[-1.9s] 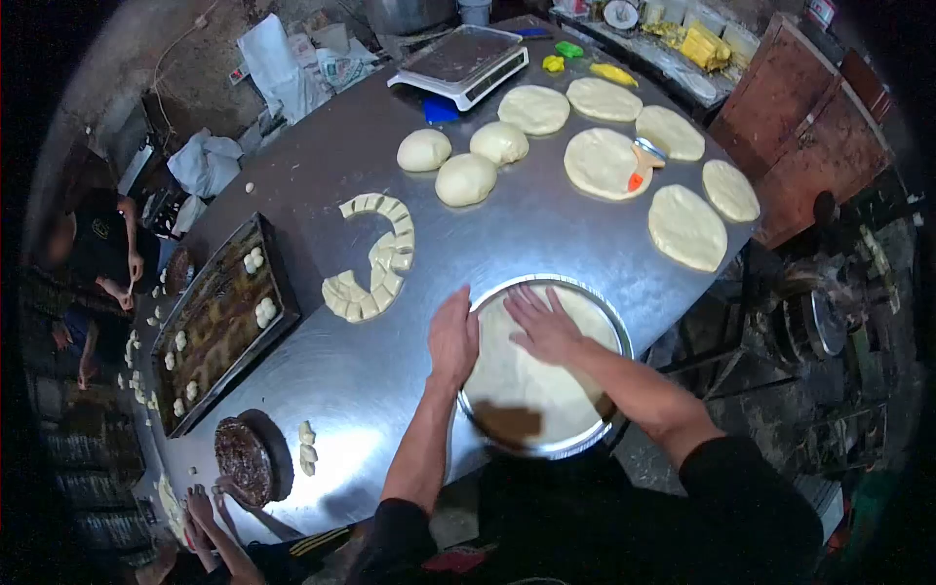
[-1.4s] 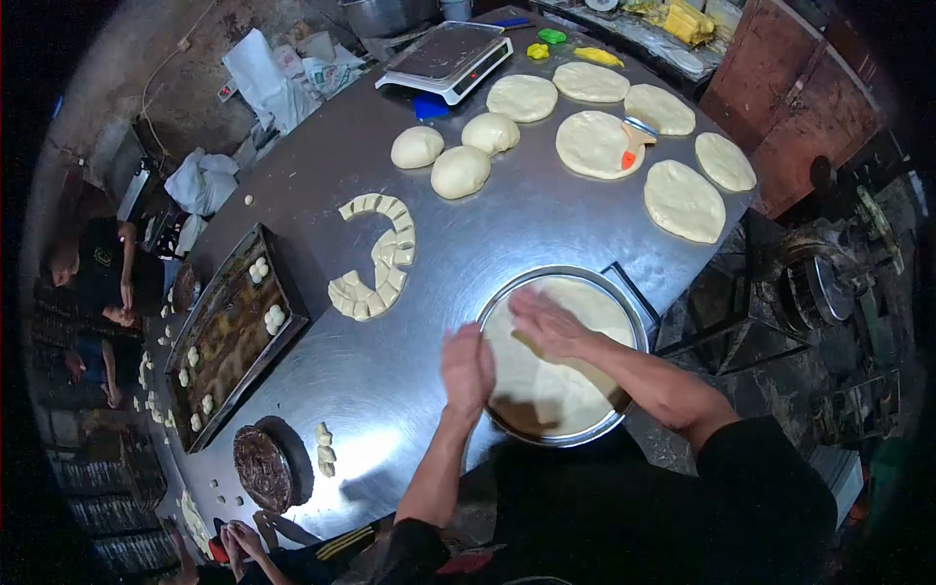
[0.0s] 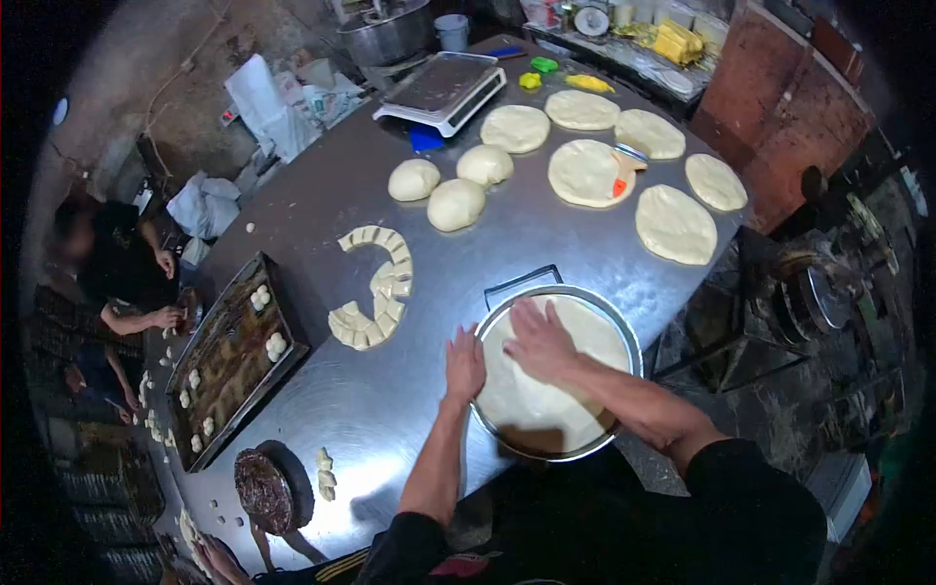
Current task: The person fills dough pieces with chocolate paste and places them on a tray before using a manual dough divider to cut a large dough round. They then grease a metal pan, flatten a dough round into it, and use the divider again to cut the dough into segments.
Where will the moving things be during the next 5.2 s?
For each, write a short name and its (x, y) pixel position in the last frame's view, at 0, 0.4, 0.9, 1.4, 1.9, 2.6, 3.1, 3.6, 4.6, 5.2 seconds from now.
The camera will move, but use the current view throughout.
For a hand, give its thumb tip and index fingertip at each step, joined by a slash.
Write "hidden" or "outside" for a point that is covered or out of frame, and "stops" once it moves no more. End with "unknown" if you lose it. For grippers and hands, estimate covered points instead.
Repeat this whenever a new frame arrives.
round metal pan with handle: (556, 373) (558, 370) (565, 368) (565, 368) (562, 376) (555, 369) (562, 370) (558, 376) (537, 379) (557, 385)
large flattened dough round: (556, 376) (558, 373) (565, 371) (565, 370) (561, 379) (554, 372) (561, 373) (558, 377) (537, 382) (557, 388)
left hand: (481, 345)/(474, 328) (481, 327)/(476, 310) (547, 346)/(545, 318) (491, 335)/(490, 322) (560, 342)/(549, 314) (515, 352)/(507, 322) (507, 325)/(506, 304) (483, 392)/(473, 369) (516, 362)/(493, 333) (545, 353)/(544, 323)
right hand: (509, 356)/(517, 317) (506, 353)/(507, 319) (551, 332)/(551, 307) (533, 335)/(541, 306) (573, 346)/(577, 316) (531, 343)/(535, 309) (569, 341)/(578, 309) (504, 378)/(503, 338) (544, 352)/(553, 315) (559, 365)/(567, 324)

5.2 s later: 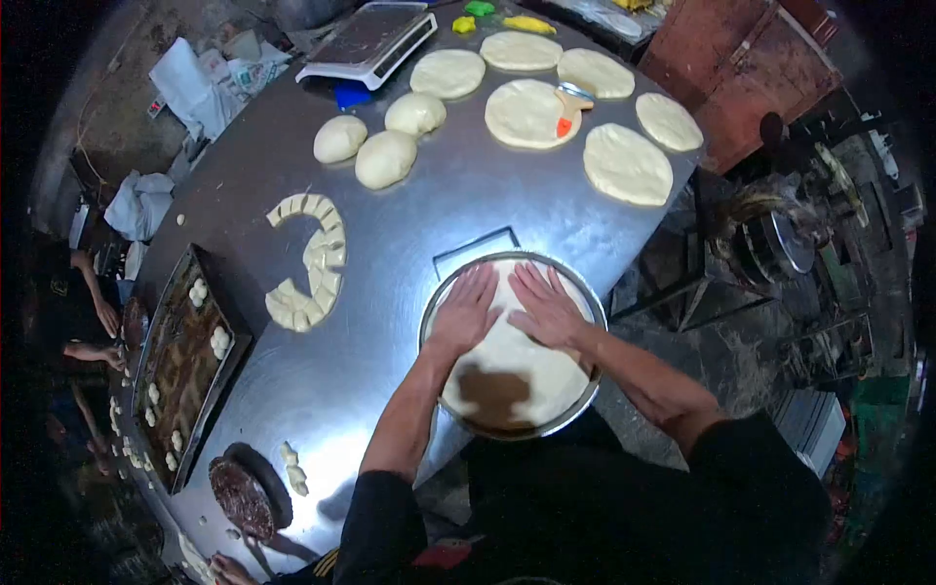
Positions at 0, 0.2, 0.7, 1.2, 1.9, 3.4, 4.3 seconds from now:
round metal pan with handle: (513, 344) (516, 337) (529, 331) (526, 312) (521, 306) (702, 333) (754, 269)
large flattened dough round: (513, 347) (516, 340) (531, 331) (529, 312) (528, 302) (715, 334) hidden
long metal dough divider lever: hidden hidden hidden hidden hidden (836, 126) (859, 122)
left hand: (496, 310)/(491, 277) (493, 317)/(474, 285) (464, 268)/(458, 252) (469, 299)/(458, 274) (561, 276)/(555, 239) (675, 370)/(675, 353) (839, 182)/(841, 172)
right hand: (513, 322)/(517, 276) (523, 307)/(524, 268) (512, 283)/(521, 250) (498, 279)/(502, 249) (600, 267)/(605, 240) (749, 359)/(735, 360) unknown

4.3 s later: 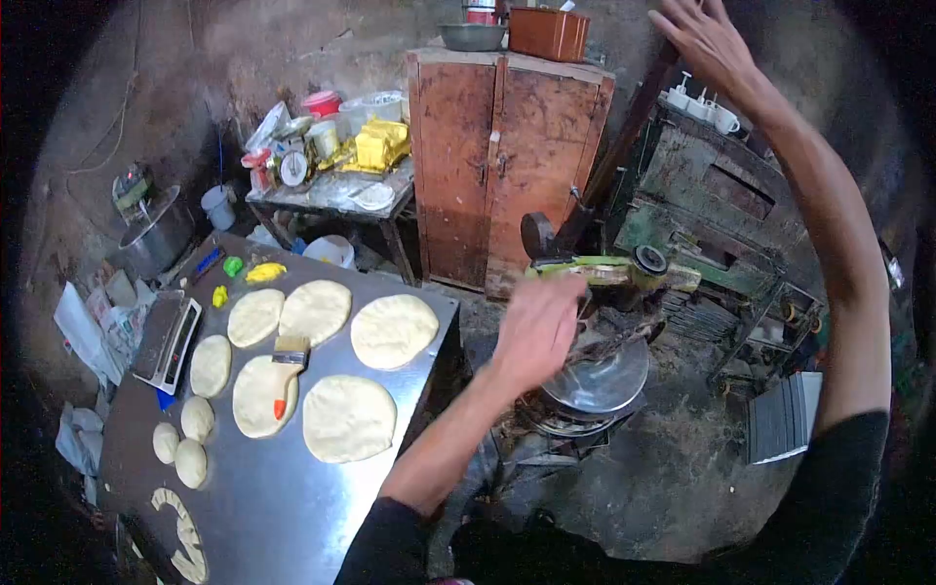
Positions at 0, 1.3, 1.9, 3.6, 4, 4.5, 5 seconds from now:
round metal pan with handle: (578, 417) (578, 417) (578, 417) (578, 417) (583, 426) (627, 508) outside
large flattened dough round: hidden hidden hidden hidden hidden (625, 508) outside
long metal dough divider lever: (626, 139) (636, 407) (641, 440) hidden (657, 172) hidden hidden
left hand: (574, 317)/(576, 294) (689, 540)/(689, 536) (696, 533)/(701, 518) unknown
right hand: (660, 23)/(667, 15) (675, 559)/(686, 546) (679, 559)/(690, 546) unknown

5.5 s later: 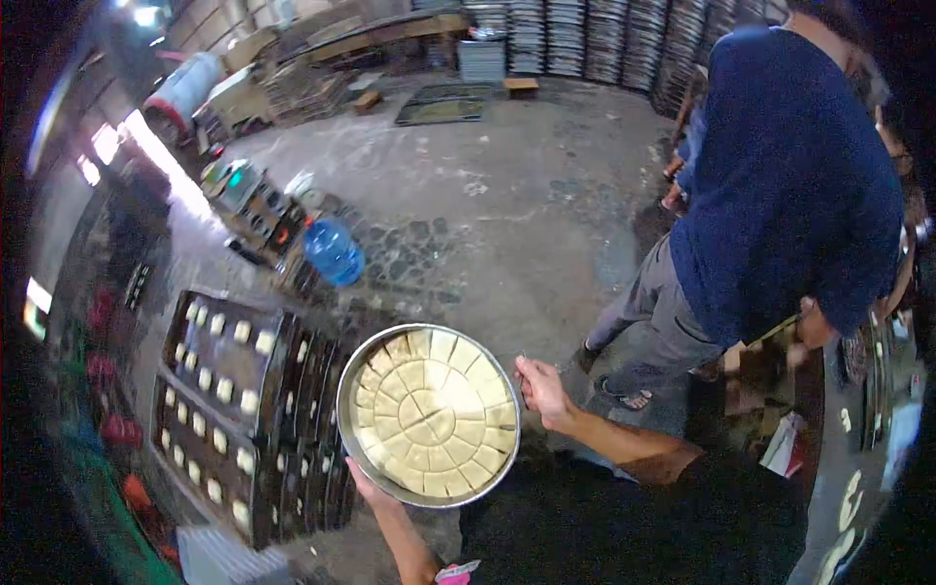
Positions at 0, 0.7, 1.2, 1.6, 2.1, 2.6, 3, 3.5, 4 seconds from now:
round metal pan with handle: (429, 415) (519, 221) (551, 215) (667, 200) (790, 191) (857, 176) (872, 186) (869, 208) (870, 216)
large flattened dough round: (433, 415) (521, 208) (542, 200) (676, 158) (798, 158) (865, 142) (877, 153) hidden hidden
left hand: (349, 459)/(367, 433) (445, 197)/(465, 196) (518, 208)/(530, 219) (650, 197)/(674, 187) (775, 168)/(784, 166) (859, 170)/(870, 164) (882, 171)/(884, 172) (848, 177)/(849, 184) (852, 193)/(853, 198)
right hand: (521, 358)/(518, 376) (614, 223)/(600, 234) (563, 148)/(566, 154) (671, 151)/(676, 157) (813, 149)/(816, 153) (870, 146)/(871, 150) (886, 161)/(886, 165) (856, 189)/(856, 194) (860, 216)/(863, 216)

